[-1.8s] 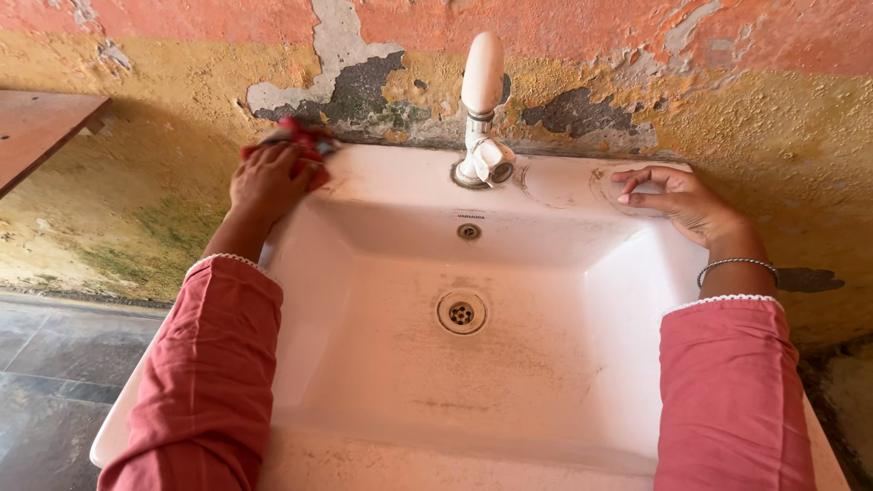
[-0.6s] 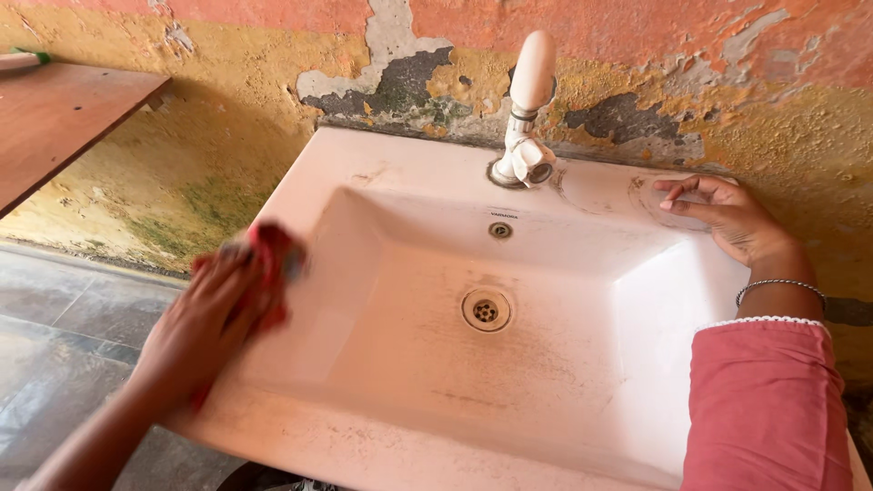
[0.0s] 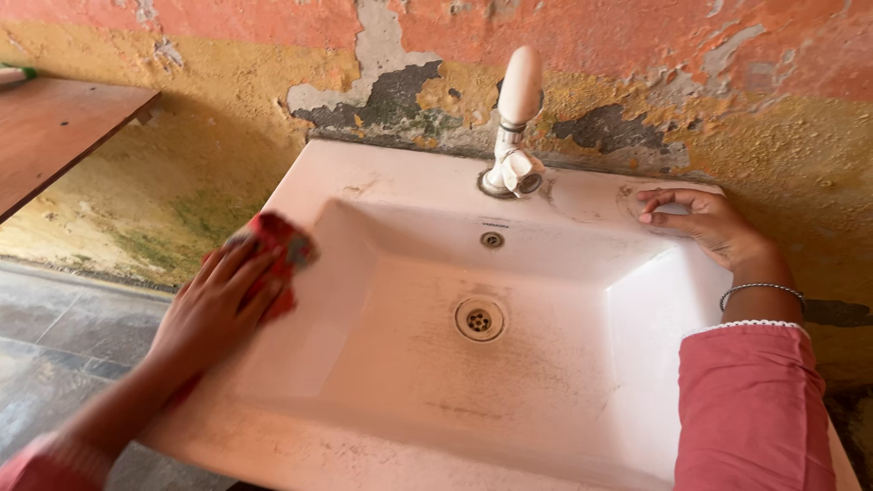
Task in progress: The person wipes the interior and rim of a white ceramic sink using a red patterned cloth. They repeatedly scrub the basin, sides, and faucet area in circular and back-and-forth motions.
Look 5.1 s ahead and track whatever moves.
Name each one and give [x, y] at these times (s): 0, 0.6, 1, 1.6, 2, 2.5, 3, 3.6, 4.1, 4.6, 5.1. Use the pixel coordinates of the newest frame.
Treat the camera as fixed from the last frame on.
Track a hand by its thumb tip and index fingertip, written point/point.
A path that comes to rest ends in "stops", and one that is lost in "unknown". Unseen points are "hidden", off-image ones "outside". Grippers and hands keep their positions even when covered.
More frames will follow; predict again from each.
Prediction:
red patterned cloth: [266, 266] [502, 274] [419, 301] [582, 372] [578, 379] [544, 367] [436, 311] [518, 346] [495, 317] [573, 340] [573, 319]
left hand: [272, 291]/[271, 252] [508, 306]/[525, 280] [433, 334]/[443, 322] [584, 406]/[608, 357] [580, 414]/[608, 377] [543, 401]/[575, 380] [451, 346]/[464, 329] [470, 328]/[490, 307] [502, 335]/[504, 325] [609, 440]/[605, 428] [611, 342]/[611, 316]
right hand: [650, 224]/[644, 208] [656, 226]/[654, 214] stops

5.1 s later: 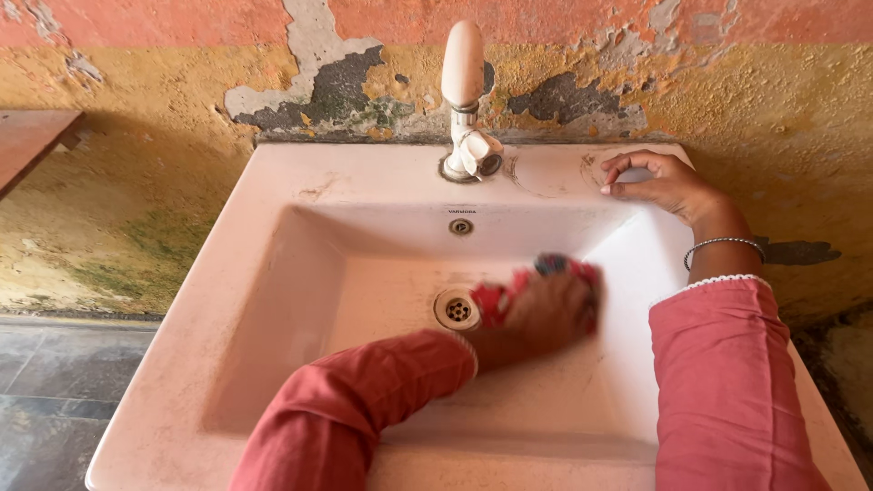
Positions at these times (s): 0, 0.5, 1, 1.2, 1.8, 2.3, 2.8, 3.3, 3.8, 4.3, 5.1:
red patterned cloth: [548, 292] [532, 341] [457, 342] [511, 346] [481, 386] [433, 314] [476, 285] [544, 370] [489, 295] [503, 287] [544, 362]
left hand: [588, 310]/[585, 284] [556, 386]/[579, 351] [484, 397]/[505, 375] [535, 385]/[567, 361] [504, 426]/[531, 421] [475, 342]/[473, 305] [534, 326]/[538, 297] [560, 376]/[576, 363] [520, 322]/[527, 295] [525, 319]/[527, 282] [541, 409]/[564, 368]

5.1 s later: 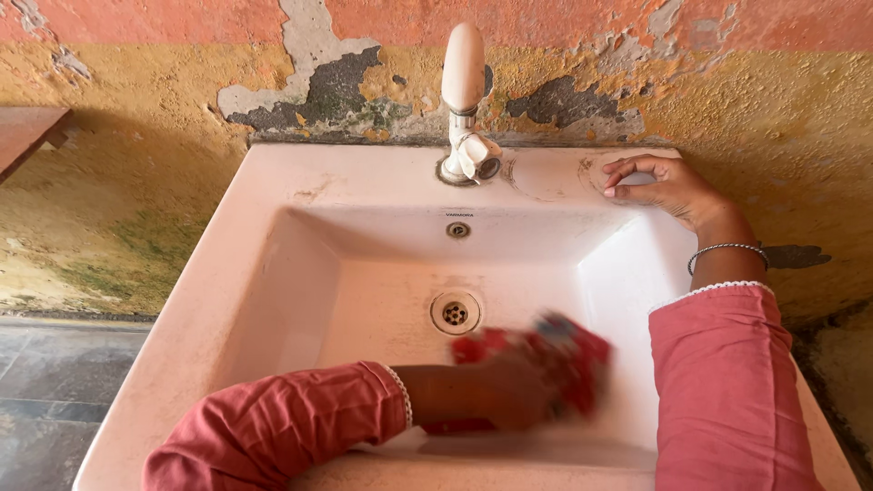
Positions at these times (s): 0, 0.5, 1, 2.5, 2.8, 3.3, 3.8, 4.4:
red patterned cloth: [546, 366] [549, 347] [390, 310] [472, 386] [434, 301] [479, 282] [524, 282] [533, 282]
left hand: [543, 413]/[566, 372] [563, 388]/[568, 334] [457, 338]/[483, 296] [464, 430]/[504, 412] [457, 358]/[480, 325] [506, 325]/[517, 299] [534, 318]/[540, 281] [557, 330]/[569, 296]

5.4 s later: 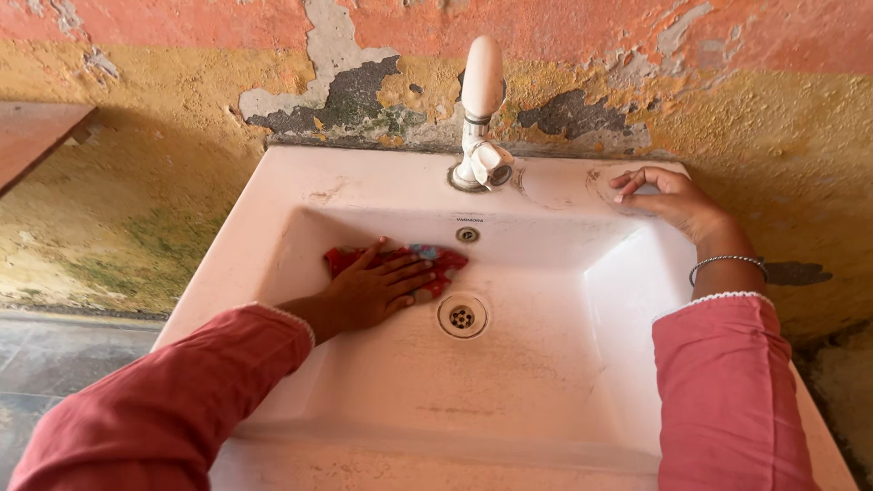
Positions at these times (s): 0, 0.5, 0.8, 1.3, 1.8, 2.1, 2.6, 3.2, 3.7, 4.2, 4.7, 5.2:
red patterned cloth: [402, 269] [460, 255] [574, 248] [414, 233] [598, 245] [603, 303] [444, 406] [544, 307] [553, 324] [569, 365] [384, 311] [343, 341]
left hand: [412, 306]/[431, 278] [466, 274]/[496, 255] [554, 267]/[597, 257] [412, 252]/[452, 251] [598, 283]/[623, 248] [616, 355]/[640, 317] [455, 442]/[487, 438] [550, 349]/[573, 324] [548, 364]/[576, 334] [580, 422]/[608, 384] [422, 308]/[428, 291] [431, 311]/[446, 298]
right hand: [623, 203]/[629, 199] [621, 210]/[627, 205] [631, 202]/[637, 196] [626, 205]/[630, 193] [629, 206]/[633, 199] [624, 222]/[620, 210] [617, 222]/[618, 213] [621, 213]/[622, 201] [628, 199]/[629, 191] [627, 203]/[629, 194] [625, 208]/[625, 196] [622, 210]/[623, 197]

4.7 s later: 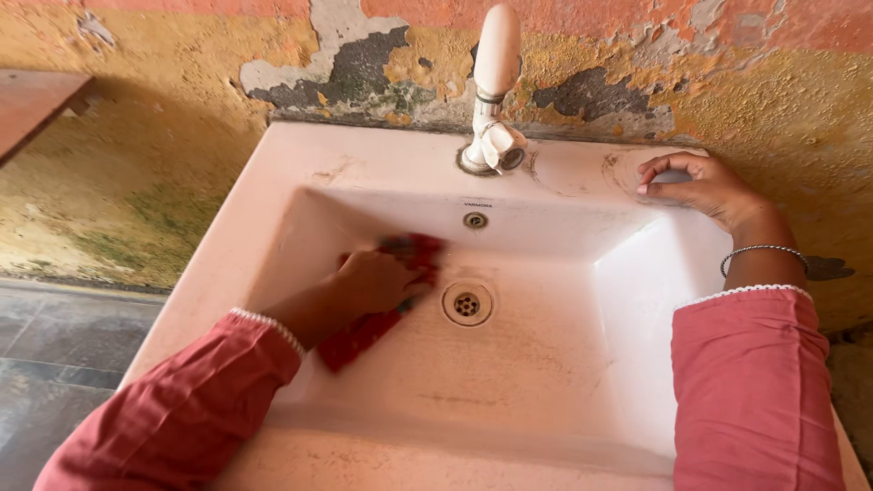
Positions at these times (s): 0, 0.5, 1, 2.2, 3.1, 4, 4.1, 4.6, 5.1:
red patterned cloth: [387, 293] [345, 323] [539, 395] [551, 292] [541, 381] [372, 284] [443, 318] [413, 277] [464, 281]
left hand: [426, 292]/[433, 274] [436, 295]/[452, 282] [519, 417]/[561, 425] [571, 339]/[574, 291] [532, 424]/[573, 396] [435, 344]/[441, 305] [470, 379]/[487, 347] [443, 320]/[448, 283] [473, 325]/[487, 299]

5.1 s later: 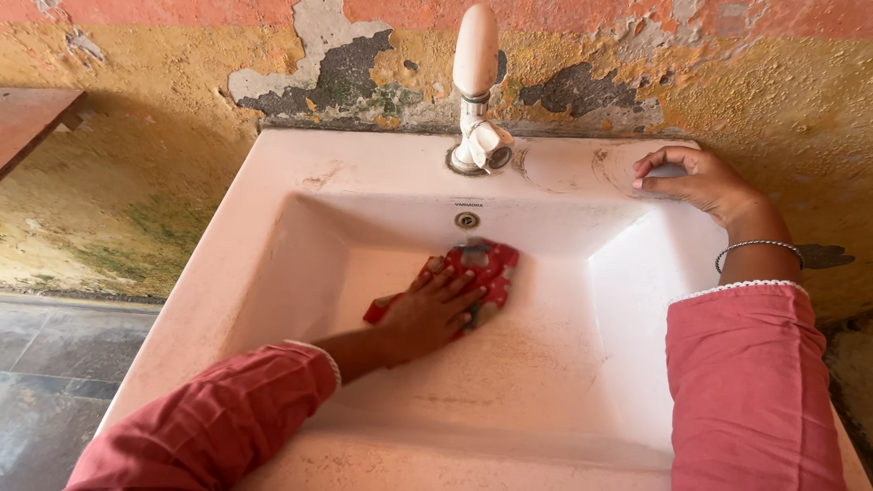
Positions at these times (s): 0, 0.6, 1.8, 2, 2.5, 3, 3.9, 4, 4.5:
red patterned cloth: [461, 284] [567, 276] [478, 372] [525, 335] [550, 364] [365, 376] [417, 341] [454, 368] [443, 365]
left hand: [471, 328]/[484, 301] [593, 315]/[596, 276] [520, 398]/[530, 380] [578, 332]/[579, 308] [596, 380]/[594, 359] [421, 378]/[428, 368] [458, 376]/[472, 362] [468, 410]/[489, 400] [467, 390]/[489, 376]
right hand: [639, 191]/[640, 178] [646, 195]/[646, 180] [639, 198]/[648, 186] [641, 198]/[654, 191] [644, 197]/[652, 188] [646, 189]/[647, 178] stops

